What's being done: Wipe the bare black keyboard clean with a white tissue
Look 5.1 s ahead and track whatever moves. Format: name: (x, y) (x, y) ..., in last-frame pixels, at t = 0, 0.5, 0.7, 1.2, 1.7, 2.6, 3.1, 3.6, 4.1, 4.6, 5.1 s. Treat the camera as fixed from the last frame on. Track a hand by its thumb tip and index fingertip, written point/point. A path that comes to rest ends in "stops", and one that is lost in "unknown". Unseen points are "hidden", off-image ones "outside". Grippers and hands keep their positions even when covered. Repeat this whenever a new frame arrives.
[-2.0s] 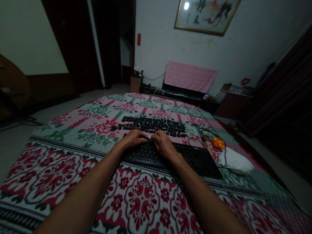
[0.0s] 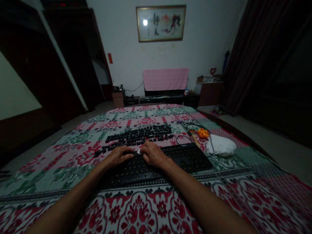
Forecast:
small crumpled white tissue: (139, 151) (139, 151) (139, 151) (139, 150) (145, 150) (137, 149) (144, 150) (141, 149) (143, 147) (135, 151) (144, 150)
right hand: (144, 153)/(141, 153) (143, 153)/(139, 152) (144, 153)/(140, 151) (145, 151)/(142, 152) (149, 150)/(146, 151) (145, 150)/(139, 150) (150, 150)/(146, 153) (147, 150)/(142, 150) (146, 149)/(142, 147) (141, 152)/(137, 153) (150, 149)/(145, 151)

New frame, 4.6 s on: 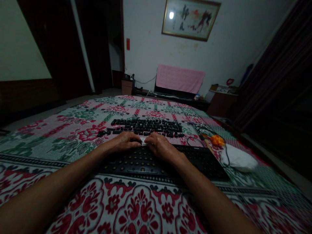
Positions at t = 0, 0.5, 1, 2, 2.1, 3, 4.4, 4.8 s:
small crumpled white tissue: (143, 141) (152, 142) (156, 138) (158, 139) (159, 142) (167, 141) (166, 141) (168, 145)
right hand: (149, 144)/(145, 144) (159, 143)/(154, 144) (159, 141)/(156, 140) (163, 141)/(159, 139) (163, 144)/(159, 142) (169, 143)/(167, 143) (171, 142)/(167, 139) (174, 144)/(169, 143)

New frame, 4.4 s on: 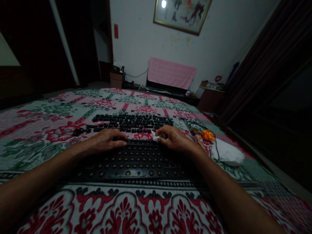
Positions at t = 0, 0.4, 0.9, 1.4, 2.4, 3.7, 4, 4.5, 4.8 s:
small crumpled white tissue: (156, 138) (158, 142) (158, 142) (156, 143) (159, 142) (151, 138) (162, 135) (155, 141) (155, 140)
right hand: (161, 139)/(157, 136) (164, 141)/(159, 141) (164, 141)/(158, 141) (160, 142)/(157, 144) (162, 142)/(158, 141) (156, 141)/(151, 141) (163, 137)/(159, 135) (159, 142)/(154, 142) (159, 142)/(154, 142)

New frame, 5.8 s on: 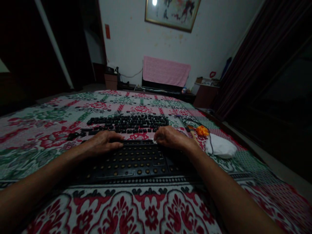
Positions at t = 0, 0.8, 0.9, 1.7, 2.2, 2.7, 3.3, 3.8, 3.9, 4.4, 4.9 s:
small crumpled white tissue: (155, 141) (156, 139) (156, 137) (155, 134) (157, 140) (152, 140) (144, 137) (144, 137) (143, 136) (148, 137) (148, 136)
black keyboard without keycaps: (136, 160) (136, 160) (136, 160) (136, 160) (136, 160) (136, 160) (129, 154) stops
left hand: (122, 145)/(125, 142) (123, 144)/(125, 142) (123, 145)/(125, 142) (123, 144)/(125, 142) (122, 145)/(125, 142) (122, 144)/(125, 141) (115, 140)/(119, 136) (135, 140)/(139, 138) stops
right hand: (161, 141)/(155, 141) (160, 140)/(156, 139) (159, 139)/(155, 137) (159, 136)/(155, 134) (162, 140)/(156, 140) (157, 141)/(152, 139) (149, 137)/(144, 136) (149, 138)/(145, 136) (149, 137)/(145, 137) (153, 137)/(149, 136) (153, 137)/(149, 137)

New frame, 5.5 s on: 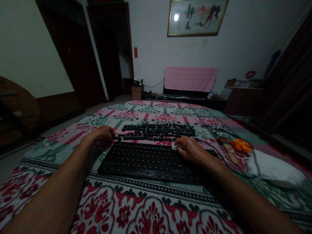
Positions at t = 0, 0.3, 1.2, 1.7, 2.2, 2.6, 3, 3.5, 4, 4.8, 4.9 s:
small crumpled white tissue: (174, 146) (174, 147) (174, 147) (175, 147) (188, 144) (178, 146) (190, 145) (182, 147) (187, 146) (184, 145) (183, 147)
left hand: (110, 142)/(113, 140) (110, 141)/(116, 136) (164, 146)/(165, 146) stops
right hand: (180, 147)/(175, 147) (180, 147)/(175, 146) (179, 147)/(174, 145) (179, 147)/(174, 146) (191, 145)/(187, 143) (184, 148)/(178, 145) (193, 147)/(188, 145) (189, 149)/(183, 147) (193, 148)/(185, 145) (192, 149)/(185, 145) (192, 150)/(183, 147)

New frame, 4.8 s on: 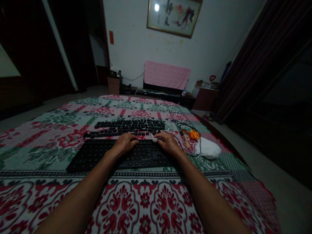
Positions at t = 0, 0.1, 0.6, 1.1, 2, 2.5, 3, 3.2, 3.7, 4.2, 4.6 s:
small crumpled white tissue: (154, 138) (153, 139) (162, 136) (162, 137) (170, 135) (169, 137) (165, 139) (172, 138) (171, 138) (159, 137) (156, 139)
right hand: (159, 140)/(154, 138) (159, 141)/(153, 139) (163, 137)/(160, 135) (165, 139)/(160, 138) (170, 136)/(167, 135) (174, 140)/(169, 138) (168, 141)/(164, 140) (175, 141)/(171, 139) (173, 141)/(169, 139) (162, 140)/(159, 138) (162, 142)/(157, 140)

